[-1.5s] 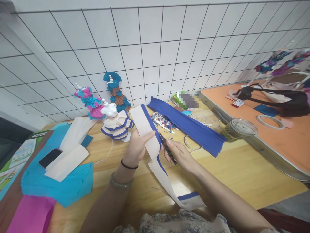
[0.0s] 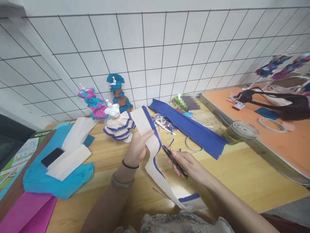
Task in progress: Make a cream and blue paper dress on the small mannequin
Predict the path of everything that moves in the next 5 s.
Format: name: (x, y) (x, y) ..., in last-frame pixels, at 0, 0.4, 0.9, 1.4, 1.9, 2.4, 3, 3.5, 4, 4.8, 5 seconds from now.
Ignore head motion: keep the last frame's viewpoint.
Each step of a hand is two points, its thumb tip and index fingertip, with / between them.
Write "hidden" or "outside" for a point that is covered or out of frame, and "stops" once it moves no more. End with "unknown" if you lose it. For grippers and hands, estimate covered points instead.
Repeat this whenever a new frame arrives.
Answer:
black and yellow scissors: (174, 162) (171, 156) (169, 152) stops
left hand: (156, 130)/(154, 125) (158, 132)/(156, 127) (162, 135)/(157, 130) (162, 134)/(158, 132) (162, 134)/(158, 132) (162, 135)/(158, 132) (159, 131)/(157, 129) stops
right hand: (172, 152)/(169, 166) (170, 147)/(166, 160) (168, 143)/(164, 155) (166, 138)/(162, 149) (165, 139)/(162, 150) (164, 138)/(163, 151) (164, 139)/(164, 152) (164, 139)/(162, 152) (166, 138)/(163, 152) stops

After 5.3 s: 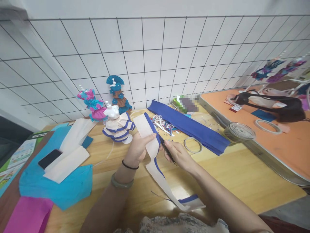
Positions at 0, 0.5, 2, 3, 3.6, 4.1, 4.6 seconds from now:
black and yellow scissors: (168, 151) (173, 144) (170, 152) (168, 150) (166, 148) stops
right hand: (165, 141)/(161, 152) (168, 142)/(168, 149) (173, 146)/(166, 157) (167, 142)/(168, 155) stops

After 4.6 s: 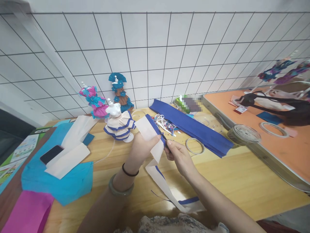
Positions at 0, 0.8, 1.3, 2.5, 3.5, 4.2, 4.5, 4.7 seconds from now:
cream paper strip with blue edge: (157, 154) (158, 154) (156, 153) (154, 153) (149, 152) (152, 154) stops
black and yellow scissors: (167, 147) (168, 147) (167, 148) (168, 145) (192, 147) (175, 156) stops
left hand: (161, 136)/(158, 130) (161, 136)/(159, 132) (156, 130)/(154, 126) (155, 130)/(154, 125) (151, 128)/(150, 122) (158, 133)/(156, 127) (160, 136)/(159, 129) (161, 137)/(159, 130)
right hand: (169, 141)/(170, 153) (169, 140)/(172, 153) (167, 141)/(171, 153) (167, 143)/(163, 146) (192, 144)/(186, 152) (173, 147)/(162, 155) (171, 145)/(165, 157) (171, 145)/(165, 156)

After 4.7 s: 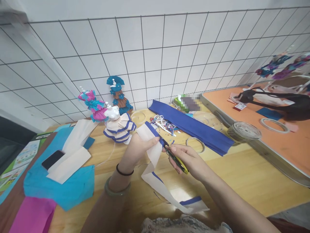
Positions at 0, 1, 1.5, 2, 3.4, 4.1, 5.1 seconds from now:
black and yellow scissors: (173, 155) (172, 154) (171, 153) (192, 145) (185, 134) (178, 161) (179, 161)
right hand: (170, 146)/(165, 157) (170, 147)/(164, 154) (170, 146)/(163, 152) (189, 143)/(186, 151) (179, 137)/(174, 138) (176, 152)/(169, 159) (176, 151)/(169, 160)

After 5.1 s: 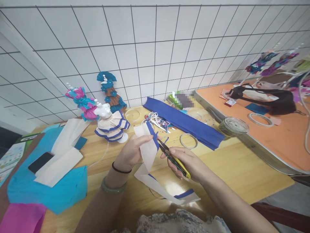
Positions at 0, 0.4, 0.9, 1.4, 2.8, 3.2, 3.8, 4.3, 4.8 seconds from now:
cream paper strip with blue edge: (148, 157) (149, 156) (151, 157) (152, 158) (153, 157) (153, 157) (155, 155) (154, 151) (150, 155)
black and yellow scissors: (172, 158) (170, 156) (168, 154) (168, 153) (167, 150) (167, 150) (169, 149) (169, 149) (163, 147)
left hand: (154, 136)/(157, 135) (157, 137)/(158, 134) (158, 138)/(159, 135) (158, 138)/(159, 136) (159, 138)/(158, 135) (159, 137)/(159, 134) (160, 136)/(160, 134) (142, 123)/(150, 125) (152, 134)/(152, 135)
right hand: (169, 148)/(162, 157) (166, 145)/(160, 153) (164, 142)/(168, 160) (164, 142)/(169, 158) (164, 141)/(170, 159) (165, 141)/(169, 158) (167, 140)/(165, 151) (168, 141)/(164, 151) (163, 147)/(163, 156)

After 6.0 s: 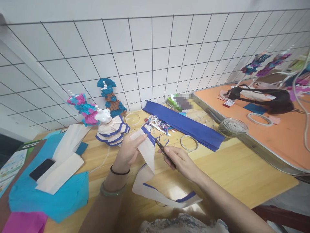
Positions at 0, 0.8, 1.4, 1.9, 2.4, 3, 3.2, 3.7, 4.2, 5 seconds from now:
cream paper strip with blue edge: (148, 157) (151, 164) (151, 163) (153, 162) (156, 162) (157, 162) stops
black and yellow scissors: (165, 153) (170, 141) (181, 134) (170, 157) (170, 157) (168, 155) (169, 156) (168, 153) stops
left hand: (149, 135)/(147, 134) (156, 142)/(157, 142) (157, 142)/(158, 142) (157, 140)/(158, 139) (161, 141)/(161, 140) (161, 142)/(159, 143) (162, 142)/(159, 143) (162, 142)/(161, 141) (163, 142)/(162, 141) (160, 138)/(157, 142)
right hand: (165, 147)/(159, 156) (161, 149)/(162, 150) (171, 138)/(167, 136) (170, 149)/(166, 162) (169, 147)/(170, 163) (167, 145)/(170, 161) (167, 145)/(169, 160) (167, 144)/(169, 157) stops

